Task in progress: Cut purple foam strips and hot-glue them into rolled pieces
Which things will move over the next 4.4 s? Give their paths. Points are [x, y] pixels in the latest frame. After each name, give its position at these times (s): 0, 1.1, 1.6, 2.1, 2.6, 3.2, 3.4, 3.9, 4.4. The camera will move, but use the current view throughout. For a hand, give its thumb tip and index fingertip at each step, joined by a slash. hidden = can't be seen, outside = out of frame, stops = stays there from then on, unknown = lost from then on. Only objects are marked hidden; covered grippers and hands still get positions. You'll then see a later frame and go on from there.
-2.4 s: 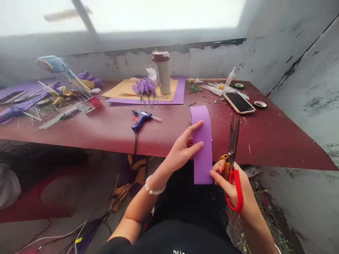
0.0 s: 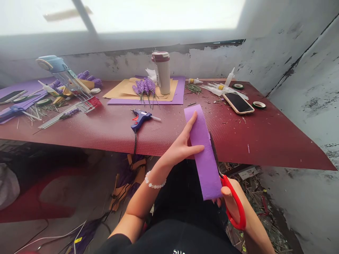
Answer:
wide purple foam strip: [204, 152] [208, 159] [201, 157] [201, 154] [203, 154] [204, 153] [208, 160] [204, 158] [204, 157]
red and yellow handled scissors: [222, 178] [239, 156] [223, 166] [219, 175] [219, 174] [220, 171] [230, 163] [227, 161] [219, 173]
left hand: [209, 148]/[196, 111] [215, 166]/[211, 121] [209, 150]/[204, 115] [208, 147]/[198, 113] [209, 146]/[199, 114] [210, 146]/[198, 113] [212, 155]/[203, 117] [211, 153]/[208, 120] [210, 149]/[201, 114]
right hand: [224, 191]/[216, 198] [215, 164]/[227, 171] [221, 191]/[208, 174] [229, 197]/[204, 187] [219, 185]/[205, 187] [216, 175]/[214, 188] [228, 186]/[213, 174] [210, 177]/[210, 169] [223, 194]/[195, 169]

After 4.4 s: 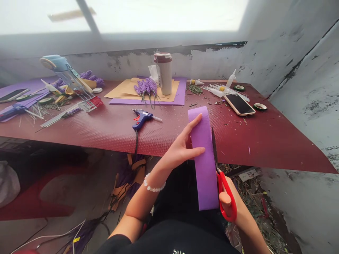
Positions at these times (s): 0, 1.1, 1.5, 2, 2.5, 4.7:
wide purple foam strip: [204, 158] [208, 167] [204, 160] [201, 157] [207, 162] [208, 176]
red and yellow handled scissors: [219, 174] [236, 154] [221, 160] [223, 174] [222, 171] [223, 167]
left hand: [211, 150]/[201, 115] [216, 160]/[210, 123] [211, 148]/[207, 117] [207, 144]/[198, 112] [214, 152]/[204, 117] [215, 154]/[205, 118]
right hand: [223, 195]/[195, 169] [209, 163]/[222, 169] [208, 181]/[209, 169] [235, 205]/[212, 186] [230, 192]/[198, 173] [232, 186]/[201, 172]

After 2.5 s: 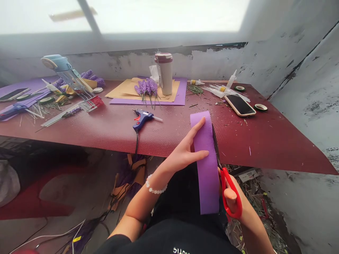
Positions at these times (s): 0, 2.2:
wide purple foam strip: [207, 162] [208, 176]
right hand: [231, 193]/[198, 174] [232, 187]/[201, 173]

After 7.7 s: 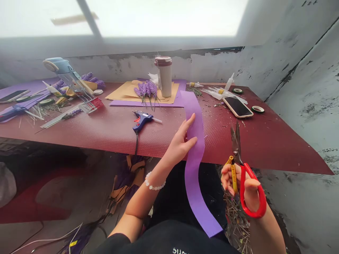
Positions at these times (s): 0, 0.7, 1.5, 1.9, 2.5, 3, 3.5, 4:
wide purple foam strip: [193, 164] [204, 151] [198, 151] [203, 151] [205, 149] stops
red and yellow handled scissors: [239, 166] [224, 166] [227, 170] [225, 166] [223, 164] stops
left hand: [197, 139]/[196, 114] [209, 150]/[210, 121] [204, 144]/[201, 117] [209, 150]/[208, 122] [211, 153]/[207, 123] [211, 155]/[208, 126] stops
right hand: [258, 184]/[221, 174] [240, 180]/[213, 179] [252, 188]/[214, 183] [248, 181]/[216, 181] [237, 182]/[212, 180] [237, 180]/[210, 176] [223, 170]/[211, 182] [221, 167]/[213, 184]

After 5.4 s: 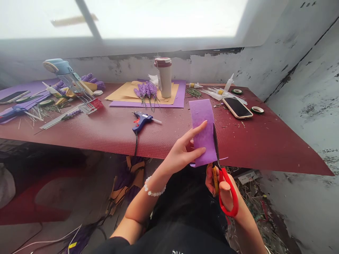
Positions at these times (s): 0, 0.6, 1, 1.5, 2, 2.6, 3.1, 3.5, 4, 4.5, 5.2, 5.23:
wide purple foam strip: [204, 138] [204, 138] [204, 138] [206, 142] [206, 142] [206, 145] [207, 148] [203, 147] [200, 142] [203, 147] stops
left hand: [208, 150]/[208, 122] [209, 151]/[207, 122] [209, 151]/[207, 122] [212, 156]/[210, 126] [212, 157]/[210, 127] [212, 159]/[207, 126] [214, 162]/[208, 127] [208, 149]/[211, 129] [206, 146]/[207, 120] [209, 151]/[208, 123] [210, 154]/[209, 125] [210, 155]/[209, 125]
right hand: [227, 183]/[208, 180] [220, 178]/[208, 182] [217, 174]/[210, 184] [229, 184]/[208, 183] [220, 173]/[213, 191] [224, 178]/[212, 186] [221, 173]/[213, 195] [221, 173]/[212, 189] [224, 184]/[206, 180] [222, 179]/[208, 185] [223, 181]/[206, 182] [224, 181]/[206, 183]

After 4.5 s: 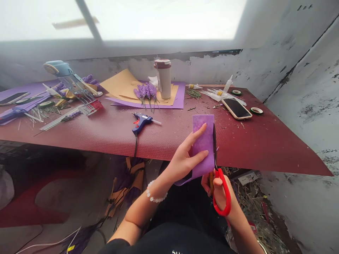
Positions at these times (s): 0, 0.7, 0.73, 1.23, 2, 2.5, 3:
wide purple foam strip: [202, 148] [204, 150] [204, 150] [204, 154] [202, 145] [197, 141] [198, 139]
red and yellow handled scissors: [217, 169] [218, 168] [218, 168] [218, 166] [239, 143] [226, 91] [223, 94]
thin purple foam sliver: hidden hidden hidden hidden [221, 128] [215, 142] [215, 142]
left hand: [209, 152]/[207, 124] [210, 156]/[208, 126] [210, 156]/[209, 127] [210, 157]/[209, 129] [206, 139]/[210, 111] [203, 107]/[208, 84] [200, 105]/[206, 84]
right hand: [221, 180]/[207, 186] [223, 182]/[206, 184] [223, 182]/[206, 184] [218, 172]/[208, 192] [248, 148]/[224, 153] [206, 98]/[217, 99] [205, 106]/[216, 102]

